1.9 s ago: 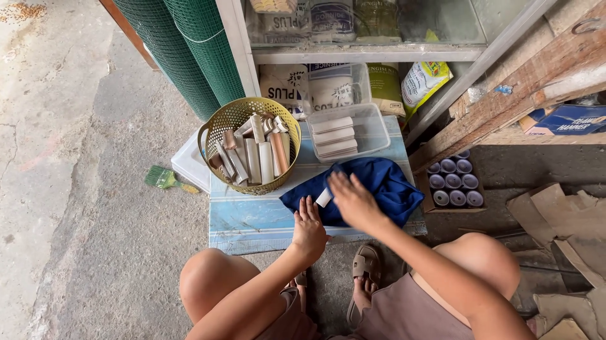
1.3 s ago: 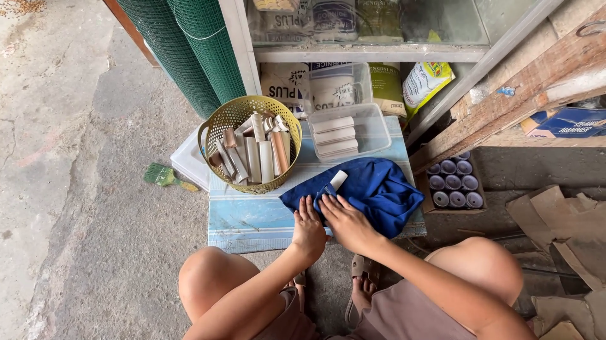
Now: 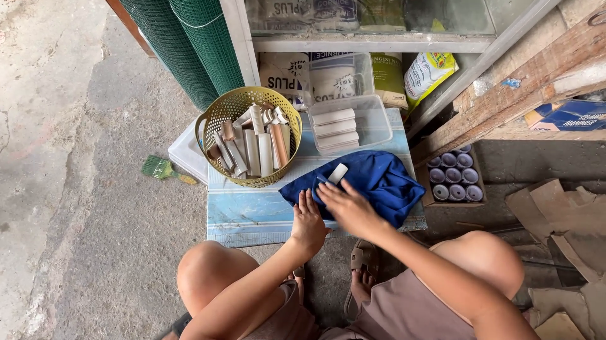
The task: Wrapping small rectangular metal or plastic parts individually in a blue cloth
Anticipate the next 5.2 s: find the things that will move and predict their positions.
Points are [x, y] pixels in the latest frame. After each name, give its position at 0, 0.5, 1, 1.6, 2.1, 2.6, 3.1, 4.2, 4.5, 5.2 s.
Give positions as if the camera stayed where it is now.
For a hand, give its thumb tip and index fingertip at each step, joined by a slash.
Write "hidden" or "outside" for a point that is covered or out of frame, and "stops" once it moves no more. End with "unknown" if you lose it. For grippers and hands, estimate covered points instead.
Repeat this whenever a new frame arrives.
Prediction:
right hand: [331, 201]/[320, 187] [337, 190]/[329, 176] [339, 185]/[331, 171] [337, 185]/[327, 181] [329, 195]/[315, 185] [324, 203]/[314, 190] [330, 193]/[323, 190] [333, 189]/[320, 182] [332, 191]/[316, 188] [334, 186]/[323, 181]

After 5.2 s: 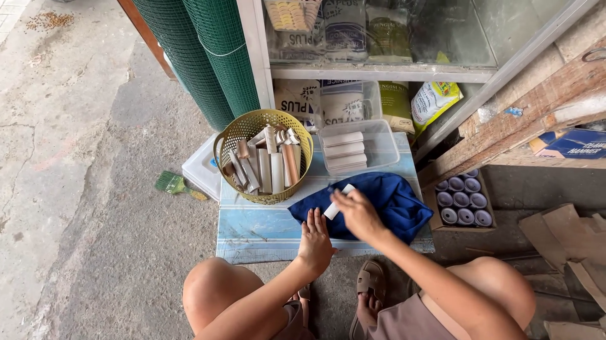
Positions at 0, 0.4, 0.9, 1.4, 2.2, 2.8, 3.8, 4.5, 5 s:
left hand: [337, 253]/[321, 216] [337, 253]/[321, 216] [338, 236]/[320, 219] [331, 217]/[326, 214] [333, 216]/[326, 216] [334, 218]/[326, 217] [324, 219]/[325, 215] [333, 219]/[324, 215] [329, 218]/[323, 216]
right hand: [341, 205]/[330, 200] [347, 200]/[335, 192] [344, 204]/[333, 197] [341, 214]/[331, 212] [341, 211]/[331, 210] [352, 199]/[340, 192] [334, 222]/[329, 205] [347, 210]/[337, 195] [345, 219]/[331, 207]

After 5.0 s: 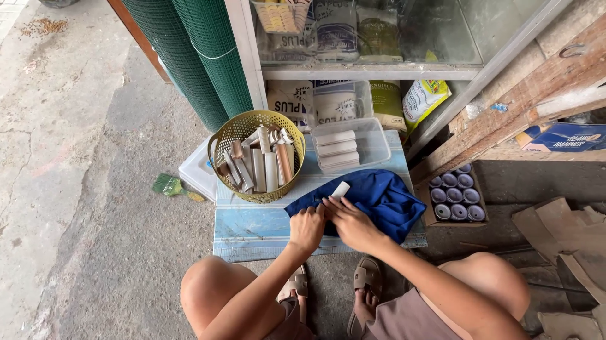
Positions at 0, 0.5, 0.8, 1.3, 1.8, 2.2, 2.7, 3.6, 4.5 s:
right hand: [341, 218]/[327, 206] [343, 206]/[333, 189] [341, 212]/[331, 198] [340, 208]/[334, 188] [332, 219]/[326, 203] [330, 220]/[325, 204] [332, 219]/[325, 203] [338, 211]/[332, 193] [336, 216]/[330, 200]

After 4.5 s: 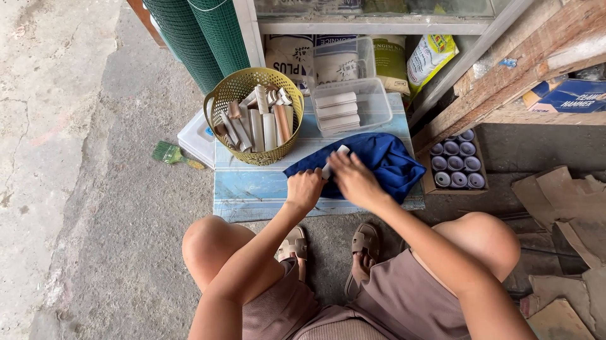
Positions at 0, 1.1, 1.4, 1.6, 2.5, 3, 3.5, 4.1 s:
left hand: [323, 181]/[315, 179] [316, 171]/[316, 166] [316, 167]/[315, 169] [326, 174]/[315, 168] [331, 182]/[320, 176] [334, 180]/[326, 161] [340, 175]/[339, 172] [339, 184]/[343, 175]
right hand: [335, 178]/[329, 162] [371, 165]/[366, 152] [369, 162]/[366, 148] [362, 164]/[358, 154] [349, 159]/[349, 154] [351, 163]/[343, 165] [342, 160]/[338, 159] [338, 165]/[334, 158]

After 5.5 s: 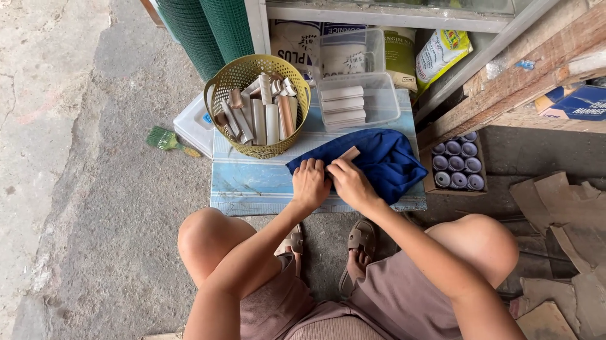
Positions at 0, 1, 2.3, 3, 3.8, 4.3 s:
right hand: [336, 169]/[330, 168] [364, 148]/[362, 144] [345, 161]/[342, 159] [338, 169]/[332, 166] [359, 154]/[353, 149] [340, 167]/[335, 165]

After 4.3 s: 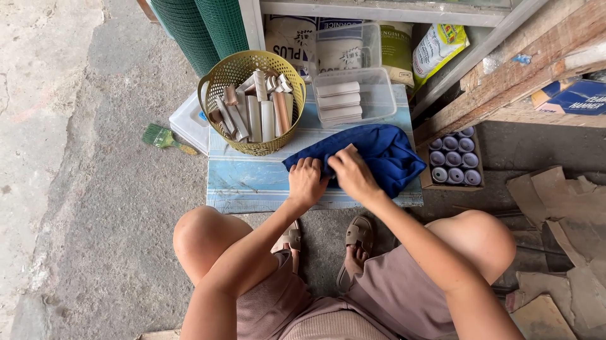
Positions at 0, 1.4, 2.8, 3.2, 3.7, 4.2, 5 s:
white and tan rectangular trim piece: [342, 157] [339, 159] [334, 163] [333, 166] [332, 165] [339, 159] [341, 158]
right hand: [337, 163]/[332, 161] [366, 143]/[363, 138] [356, 147]/[349, 153] [352, 154]/[352, 150] [341, 159]/[348, 157] [352, 167]/[347, 155] [360, 148]/[358, 135]

